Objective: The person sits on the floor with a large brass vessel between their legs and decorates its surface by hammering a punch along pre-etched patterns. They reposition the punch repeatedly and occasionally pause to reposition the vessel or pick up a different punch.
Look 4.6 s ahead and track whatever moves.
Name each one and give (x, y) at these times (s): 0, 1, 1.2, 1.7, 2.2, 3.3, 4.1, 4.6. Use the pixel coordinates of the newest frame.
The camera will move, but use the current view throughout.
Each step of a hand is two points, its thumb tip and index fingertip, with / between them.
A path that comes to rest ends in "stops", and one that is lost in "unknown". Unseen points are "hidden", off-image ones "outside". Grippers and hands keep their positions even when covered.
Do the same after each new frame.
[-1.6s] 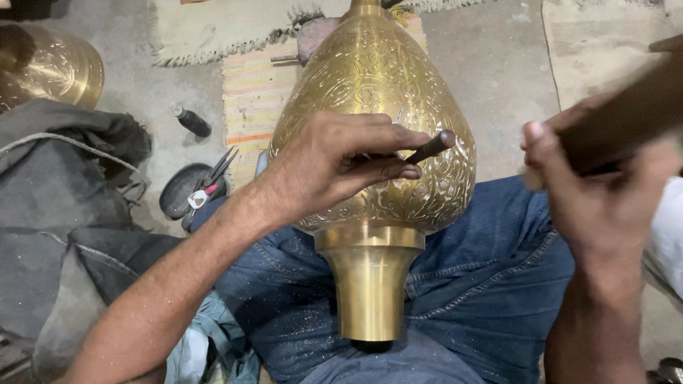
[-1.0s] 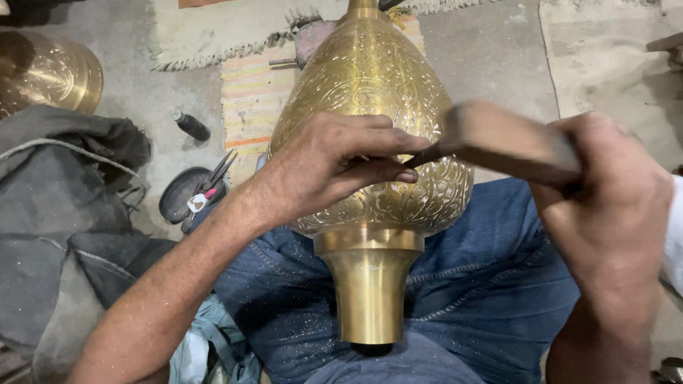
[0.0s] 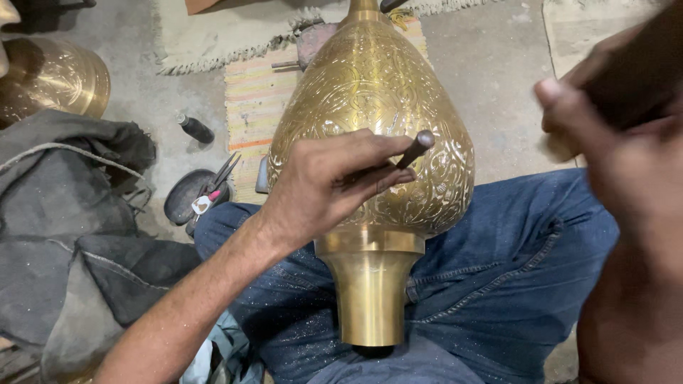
metal punch: (415, 150) (426, 147) (423, 149) (423, 152) (430, 149) (413, 144) (415, 151) (425, 147)
wooden mallet stick: (630, 83) (590, 126) (518, 131) (513, 134) (533, 132) (509, 97) (493, 124) (508, 126)
left hand: (398, 184)/(404, 152) (404, 178)/(424, 143) (405, 179)/(423, 143) (405, 178)/(424, 145) (407, 179)/(431, 147) (398, 177)/(403, 146) (397, 177)/(411, 145) (404, 177)/(419, 147)
right hand: (547, 96)/(557, 113) (526, 127)/(562, 111) (530, 123)/(554, 120) (527, 140)/(552, 134) (521, 143)/(548, 130) (530, 101)/(551, 84) (519, 144)/(537, 121) (515, 128)/(537, 121)

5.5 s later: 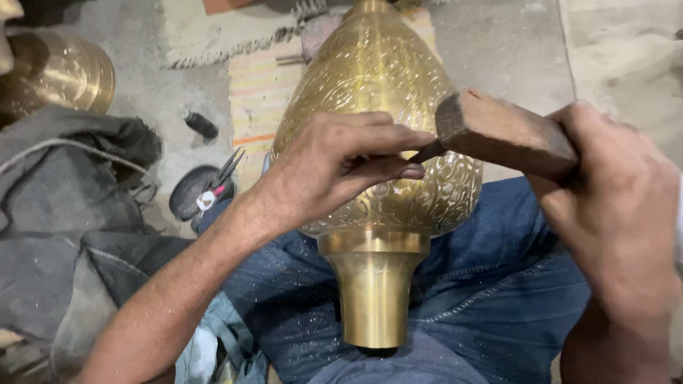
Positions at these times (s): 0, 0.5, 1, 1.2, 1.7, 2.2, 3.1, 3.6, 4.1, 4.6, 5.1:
metal punch: (428, 153) (422, 148) (426, 144) (427, 143) (431, 141) (436, 143) (421, 141) (425, 142) (430, 141) (434, 140) (436, 142)
wooden mallet stick: (512, 137) (507, 88) (640, 92) (631, 94) (590, 113) (623, 91) (476, 125) (519, 107) (512, 108) (518, 114) (513, 115)
left hand: (404, 178)/(427, 143) (403, 178)/(412, 147) (408, 178)/(416, 144) (409, 177)/(419, 144) (408, 174)/(424, 139) (412, 177)/(432, 140) (403, 175)/(409, 147) (408, 177)/(418, 143) (408, 174)/(421, 141) (408, 172)/(426, 136) (413, 173)/(428, 142)
right hand: (532, 152)/(555, 138) (539, 115)/(554, 95) (555, 111)/(573, 125) (548, 127)/(561, 131) (538, 130)/(577, 103) (541, 135)/(556, 131) (505, 149)/(502, 131) (531, 117)/(553, 107) (524, 139)/(538, 110) (524, 137)/(545, 121) (529, 134)/(553, 110)

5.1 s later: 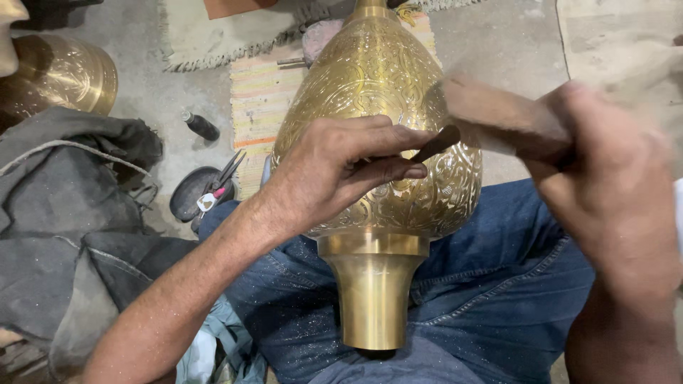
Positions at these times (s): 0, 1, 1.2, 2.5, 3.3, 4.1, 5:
metal punch: (435, 145) (416, 137) (419, 138) (425, 147) (421, 140) (419, 127) (416, 121)
wooden mallet stick: (512, 119) (503, 73) (509, 107) (506, 118) (641, 79) (645, 94) (628, 94)
left hand: (412, 176)/(428, 145) (398, 170)/(406, 143) (403, 175)/(412, 141) (410, 174)/(421, 141) (403, 177)/(413, 144) (403, 164)/(412, 136) (402, 160)/(407, 133)
right hand: (528, 138)/(551, 114) (528, 110)/(547, 99) (537, 116)/(559, 115) (529, 130)/(548, 121) (562, 95)/(570, 101) (564, 96)/(580, 115) (536, 96)/(554, 107)

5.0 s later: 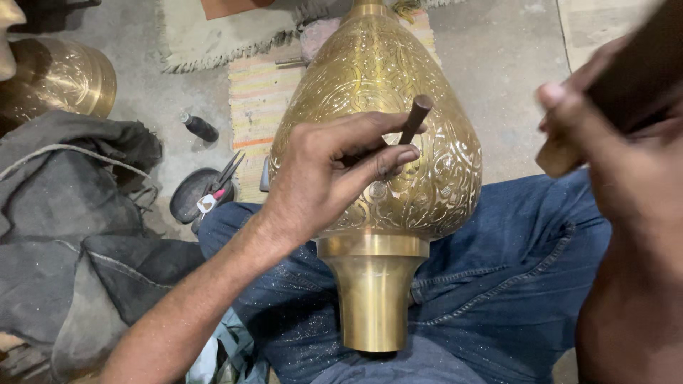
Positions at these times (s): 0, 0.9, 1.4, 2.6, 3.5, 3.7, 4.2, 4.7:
metal punch: (414, 121) (414, 120) (420, 129) (374, 188) (370, 194) (366, 188) stops
wooden mallet stick: (630, 91) (638, 84) (512, 96) (433, 78) (393, 111) (331, 68) (377, 90) (370, 92)
left hand: (401, 159)/(406, 132) (402, 159)/(405, 126) (405, 167)/(410, 131) (398, 184)/(371, 165) (393, 188)/(371, 189) (392, 187)/(365, 178) (390, 186)/(362, 175) (390, 187)/(362, 183)
right hand: (536, 93)/(554, 104) (556, 83)/(564, 89) (531, 123)/(543, 85) (461, 58)/(460, 41) (459, 36)/(438, 11) (447, 60)/(420, 13) (433, 47)/(423, 3) (454, 32)/outside

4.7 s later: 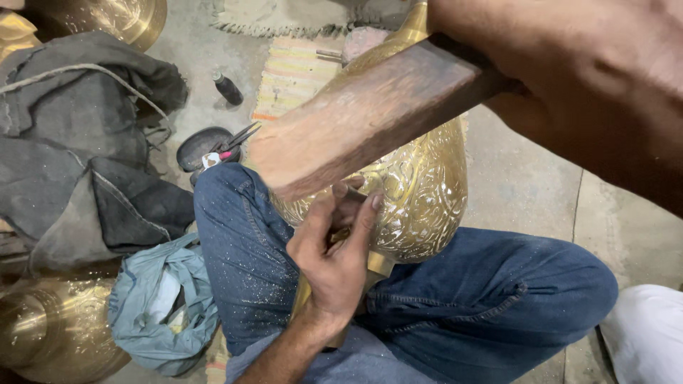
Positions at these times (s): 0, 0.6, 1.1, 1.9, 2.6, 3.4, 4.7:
metal punch: (351, 194) (357, 195) (350, 193) (355, 189) (360, 185) (354, 187) (362, 180)
wooden mallet stick: (379, 115) (399, 126) (406, 124) (407, 133) (396, 110) (402, 106) (411, 86)
left hand: (373, 204)/(350, 191) (376, 200)/(359, 186) (376, 197)/(361, 194) (375, 201)/(357, 182) (378, 201)/(363, 176) (376, 197)/(356, 180) (378, 196)/(366, 180)
right hand: (468, 88)/(441, 44) (464, 80)/(467, 66) (470, 80)/(455, 58) (464, 98)/(452, 71) (460, 100)/(452, 55) (461, 88)/(454, 56) (471, 97)/(479, 62)

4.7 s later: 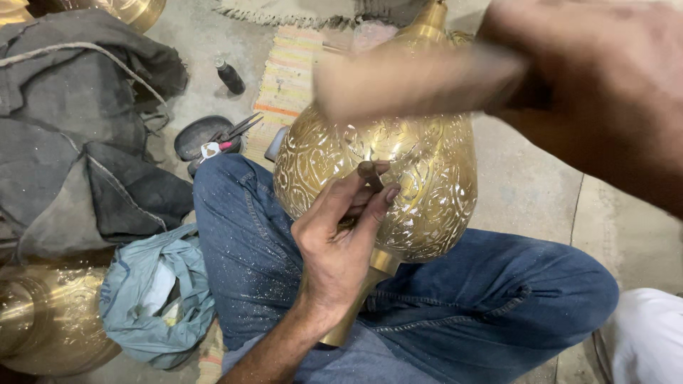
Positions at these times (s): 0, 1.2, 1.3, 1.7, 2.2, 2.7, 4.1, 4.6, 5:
wooden mallet stick: (427, 83) (435, 30) (415, 34) (432, 108) (440, 102) (447, 88) (410, 53) (428, 45) (437, 97)
left hand: (386, 195)/(376, 177) (385, 193)/(369, 168) (385, 192)/(369, 178) (387, 191)/(374, 169) (388, 193)/(374, 168) (391, 192)/(380, 166) (382, 191)/(369, 166) stops
right hand: (487, 98)/(498, 62) (491, 88)/(480, 49) (488, 87)/(479, 48) (488, 88)/(495, 55) (504, 86)/(511, 58) (500, 91)/(502, 53) (471, 99)/(468, 57) (496, 102)/(497, 63) (488, 91)/(493, 62)

